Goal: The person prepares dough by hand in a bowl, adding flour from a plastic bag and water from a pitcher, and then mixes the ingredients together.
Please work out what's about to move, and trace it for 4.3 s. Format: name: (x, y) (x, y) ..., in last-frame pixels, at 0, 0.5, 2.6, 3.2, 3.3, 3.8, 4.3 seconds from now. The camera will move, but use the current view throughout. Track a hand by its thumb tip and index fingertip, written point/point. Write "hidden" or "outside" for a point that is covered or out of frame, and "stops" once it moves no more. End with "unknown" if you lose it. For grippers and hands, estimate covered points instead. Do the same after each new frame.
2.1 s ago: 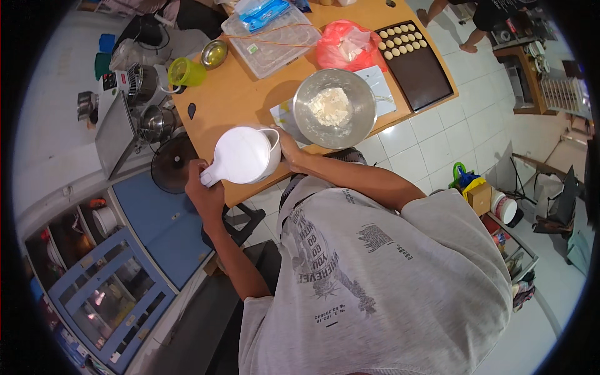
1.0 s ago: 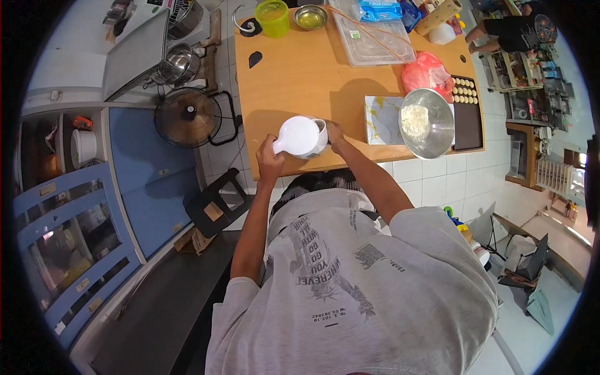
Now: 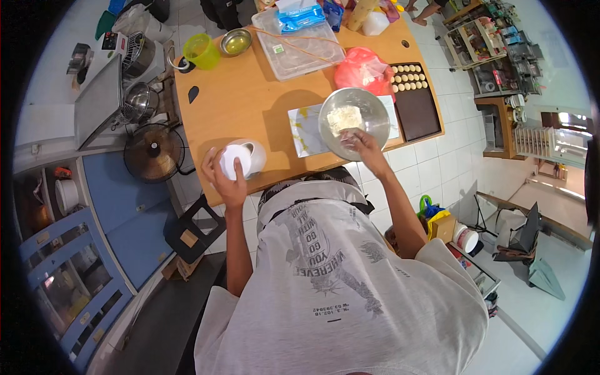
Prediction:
left hand: (240, 160)/(226, 148) (319, 122)/(317, 103) (317, 120)/(324, 93) stops
right hand: (347, 140)/(340, 136) (338, 131)/(331, 118) (342, 129)/(335, 119) (341, 124)/(333, 117) (341, 124)/(333, 117) (343, 118)/(334, 110) (357, 115)/(349, 104)

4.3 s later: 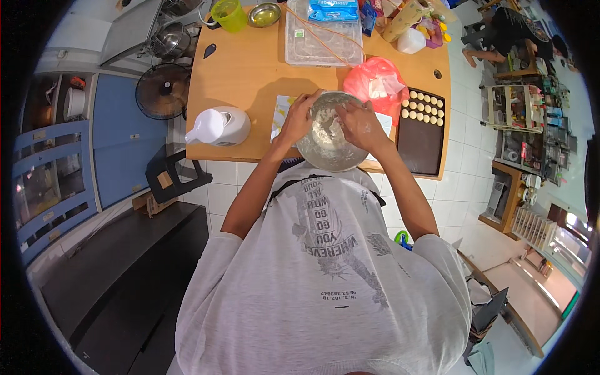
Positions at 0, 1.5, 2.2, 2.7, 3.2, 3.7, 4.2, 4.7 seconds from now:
right hand: (344, 123)/(340, 110) (351, 149)/(350, 141) (359, 134)/(361, 126) (349, 142)/(346, 131) (356, 136)/(349, 123) (355, 130)/(350, 121) (354, 135)/(347, 124) (350, 134)/(347, 123)

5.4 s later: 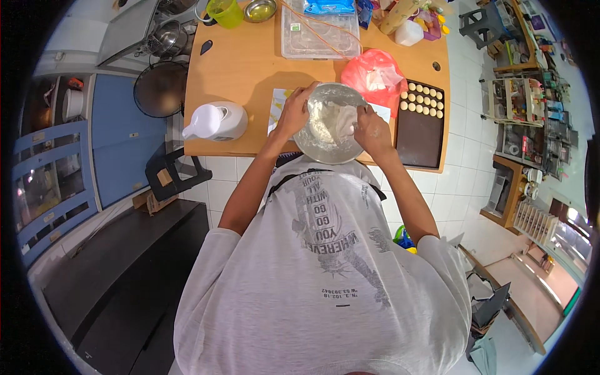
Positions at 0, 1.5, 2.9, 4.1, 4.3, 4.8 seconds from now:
right hand: (358, 126)/(360, 113) (346, 133)/(344, 118) (356, 128)/(354, 104) (328, 157)/(334, 147) (322, 158)/(327, 147) (315, 157)/(325, 147)

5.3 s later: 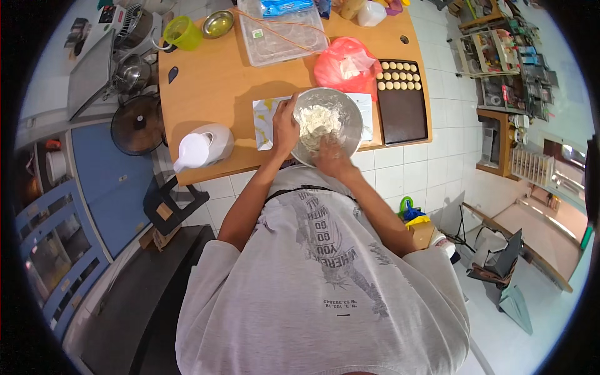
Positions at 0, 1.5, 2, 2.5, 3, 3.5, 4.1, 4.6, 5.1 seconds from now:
right hand: (316, 151)/(324, 132) (324, 156)/(328, 134) (307, 147)/(301, 134) (318, 157)/(322, 140) (320, 153)/(324, 134) (320, 159)/(325, 136) (314, 151)/(315, 133) (309, 154)/(311, 136) (308, 154)/(309, 135)

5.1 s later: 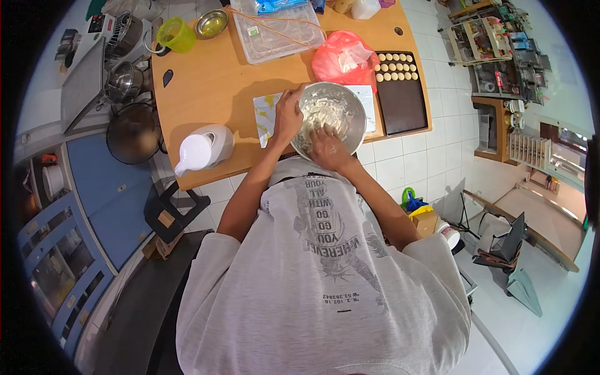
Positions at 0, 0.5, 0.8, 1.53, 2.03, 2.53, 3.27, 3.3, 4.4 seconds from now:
left hand: (294, 107)/(305, 83) (293, 107)/(304, 83) (293, 107)/(303, 83) (294, 106)/(305, 82) (293, 105)/(303, 83) (295, 99)/(307, 81) (296, 99)/(300, 87) (294, 101)/(297, 90) (298, 94)/(300, 85)
right hand: (313, 149)/(313, 130) (307, 145)/(307, 126) (319, 131)/(323, 114) (316, 154)/(323, 134) (327, 126)/(336, 107) (314, 148)/(313, 132) (316, 137)/(315, 123) (315, 134)/(315, 120) (312, 145)/(309, 130)

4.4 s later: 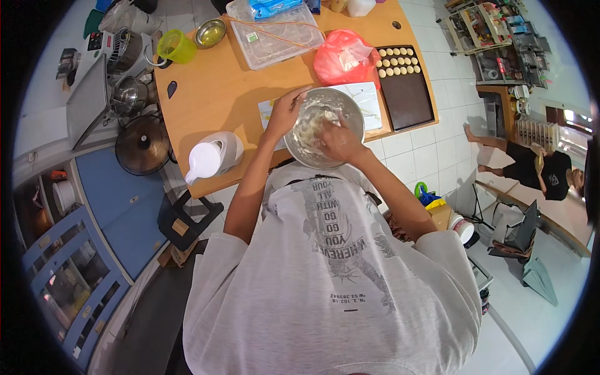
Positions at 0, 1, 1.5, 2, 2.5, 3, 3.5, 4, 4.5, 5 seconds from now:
right hand: (320, 145)/(316, 131) (312, 150)/(309, 139) (306, 146)/(303, 130) (308, 139)/(307, 124) (317, 132)/(318, 116) (317, 134)/(314, 124) (317, 138)/(315, 125) (319, 137)/(316, 121) (322, 134)/(321, 117) (322, 131)/(324, 113)

